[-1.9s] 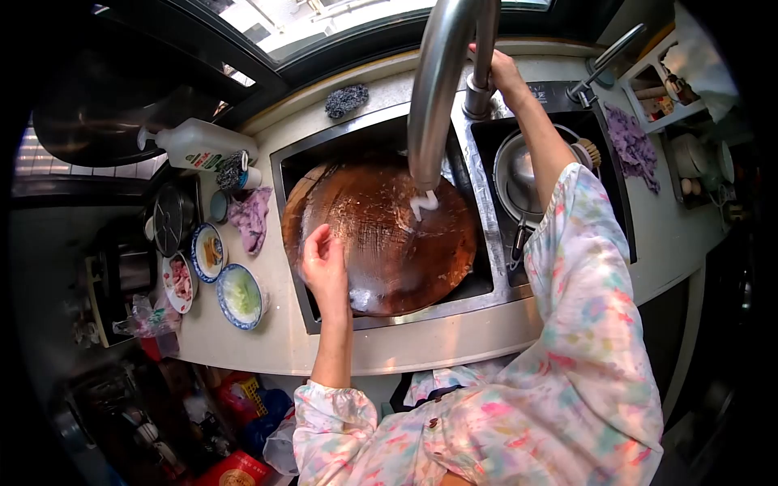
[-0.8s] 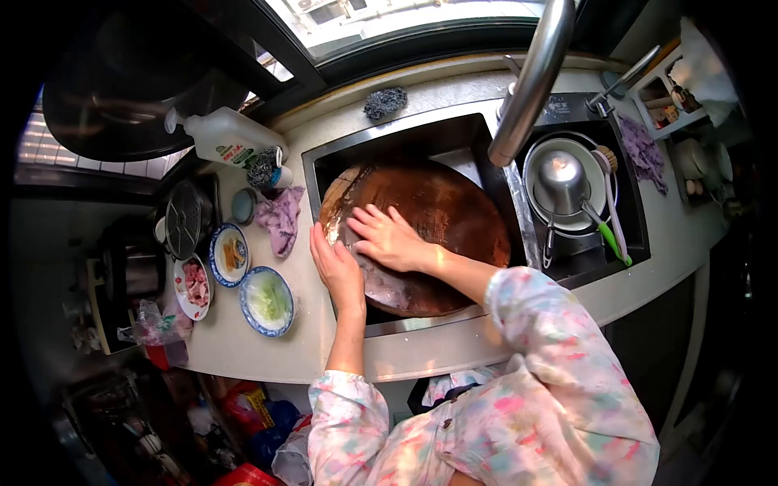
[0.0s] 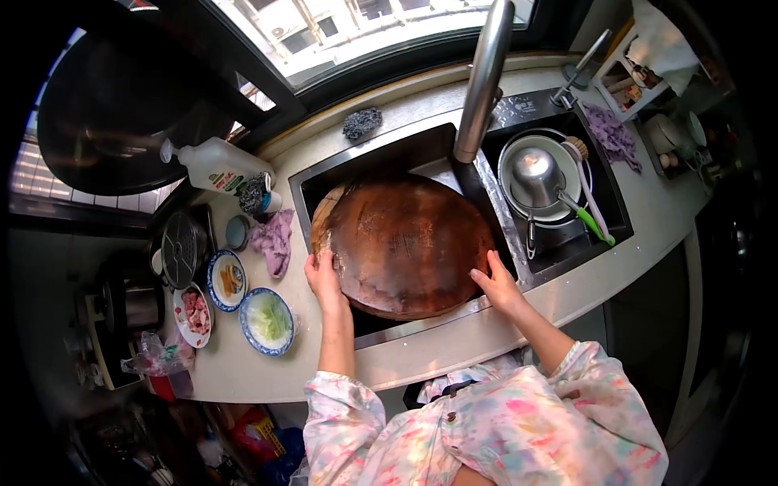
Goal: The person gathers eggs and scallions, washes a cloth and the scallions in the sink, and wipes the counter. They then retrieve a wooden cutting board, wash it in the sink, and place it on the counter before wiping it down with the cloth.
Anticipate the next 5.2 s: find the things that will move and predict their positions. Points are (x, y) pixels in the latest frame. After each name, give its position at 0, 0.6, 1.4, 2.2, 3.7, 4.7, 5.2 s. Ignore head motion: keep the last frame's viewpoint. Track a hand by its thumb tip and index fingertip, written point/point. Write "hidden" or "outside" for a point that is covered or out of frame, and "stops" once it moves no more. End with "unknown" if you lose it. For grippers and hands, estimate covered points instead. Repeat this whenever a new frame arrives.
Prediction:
round wooden cutting board: (405, 245) (397, 265) (394, 289) (321, 343) (306, 342) stops
blue-rimmed bowl of chopped scallions: (266, 321) (266, 321) (267, 322) (259, 354) (652, 215) stops
blue-rimmed bowl of ginger slices: (227, 281) (227, 281) (227, 281) (227, 281) (227, 281) (259, 302) (439, 321)
left hand: (327, 249)/(317, 248) (334, 302)/(313, 302) (279, 340)/(270, 337) (260, 380)/(247, 357) (262, 298)/(251, 295) (239, 316)/(242, 307) (404, 332)/(410, 321)
right hand: (474, 267)/(490, 249) (477, 243)/(490, 230) (476, 271)/(485, 242) (370, 367)/(396, 348) (650, 237)/(646, 237) (259, 311)/(255, 305) (437, 326)/(438, 318)

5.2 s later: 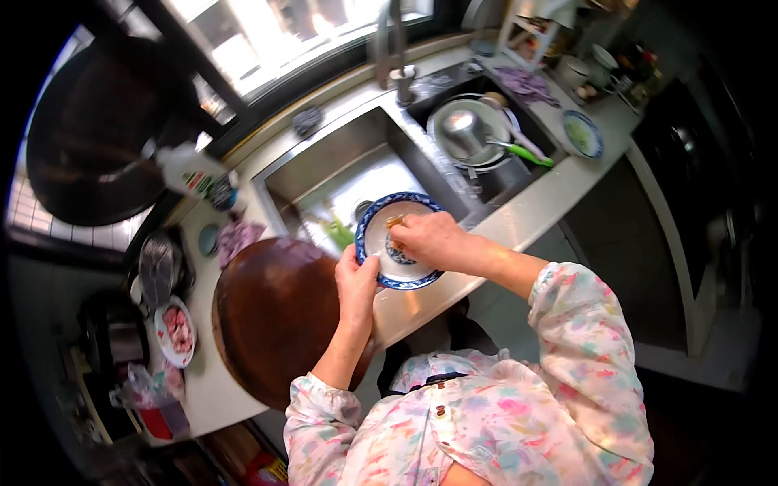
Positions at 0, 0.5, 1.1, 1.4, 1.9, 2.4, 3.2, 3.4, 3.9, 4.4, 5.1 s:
round wooden cutting board: (289, 322) (289, 322) (289, 322) (289, 322) (289, 322) (289, 322) (264, 332) (262, 331) (278, 357) (335, 333) (362, 331)
blue-rimmed bowl of chopped scallions: (582, 134) (582, 134) (590, 130) (600, 130) stops
blue-rimmed bowl of ginger slices: (404, 241) (537, 175) (547, 117) (559, 120) stops
pink-purple patterned cloth: (238, 237) (238, 237) (238, 237) (238, 237) (238, 237) (238, 237) (238, 237) (238, 237) (238, 237) (235, 234) (242, 323)
left hand: (374, 257)/(377, 248) (513, 185)/(514, 179) (534, 127)/(531, 123) (547, 131)/(541, 128) (482, 167)/(463, 161) (298, 408)/(288, 402) (233, 378)/(226, 375) (227, 373)/(221, 368) (225, 365)/(220, 356) (236, 262)/(234, 257) (226, 347)/(222, 340)
right hand: (403, 245)/(402, 238) (563, 155)/(562, 147) (602, 146)/(596, 143) (612, 143)/(608, 143) (587, 154)/(585, 149) (354, 339)/(345, 336) (310, 299)/(317, 270) (312, 305)/(322, 276) (336, 349)/(345, 341) (399, 331)/(400, 329) (428, 326)/(426, 322)

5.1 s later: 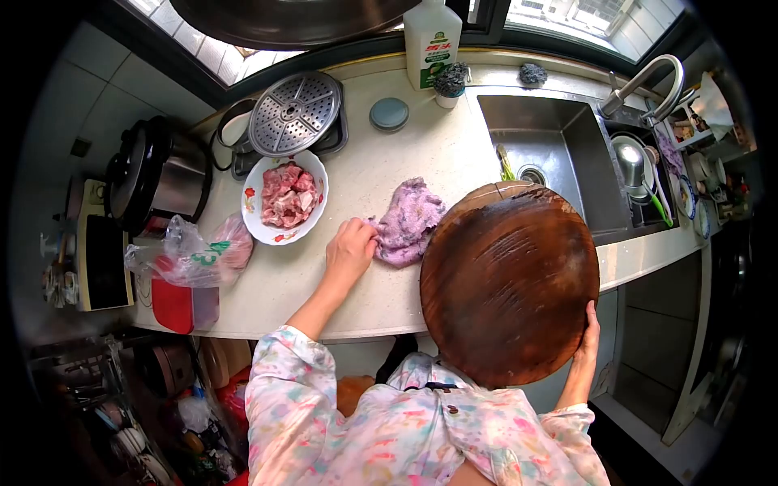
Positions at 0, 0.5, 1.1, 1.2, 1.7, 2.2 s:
pink-purple patterned cloth: (408, 221) (395, 210) (382, 238) (387, 235) (409, 204) (409, 204)
left hand: (374, 241)/(374, 231) (410, 223)/(405, 202) (410, 254)/(408, 224) (426, 224)/(422, 197) (431, 271)/(420, 262) (434, 252)/(432, 250)

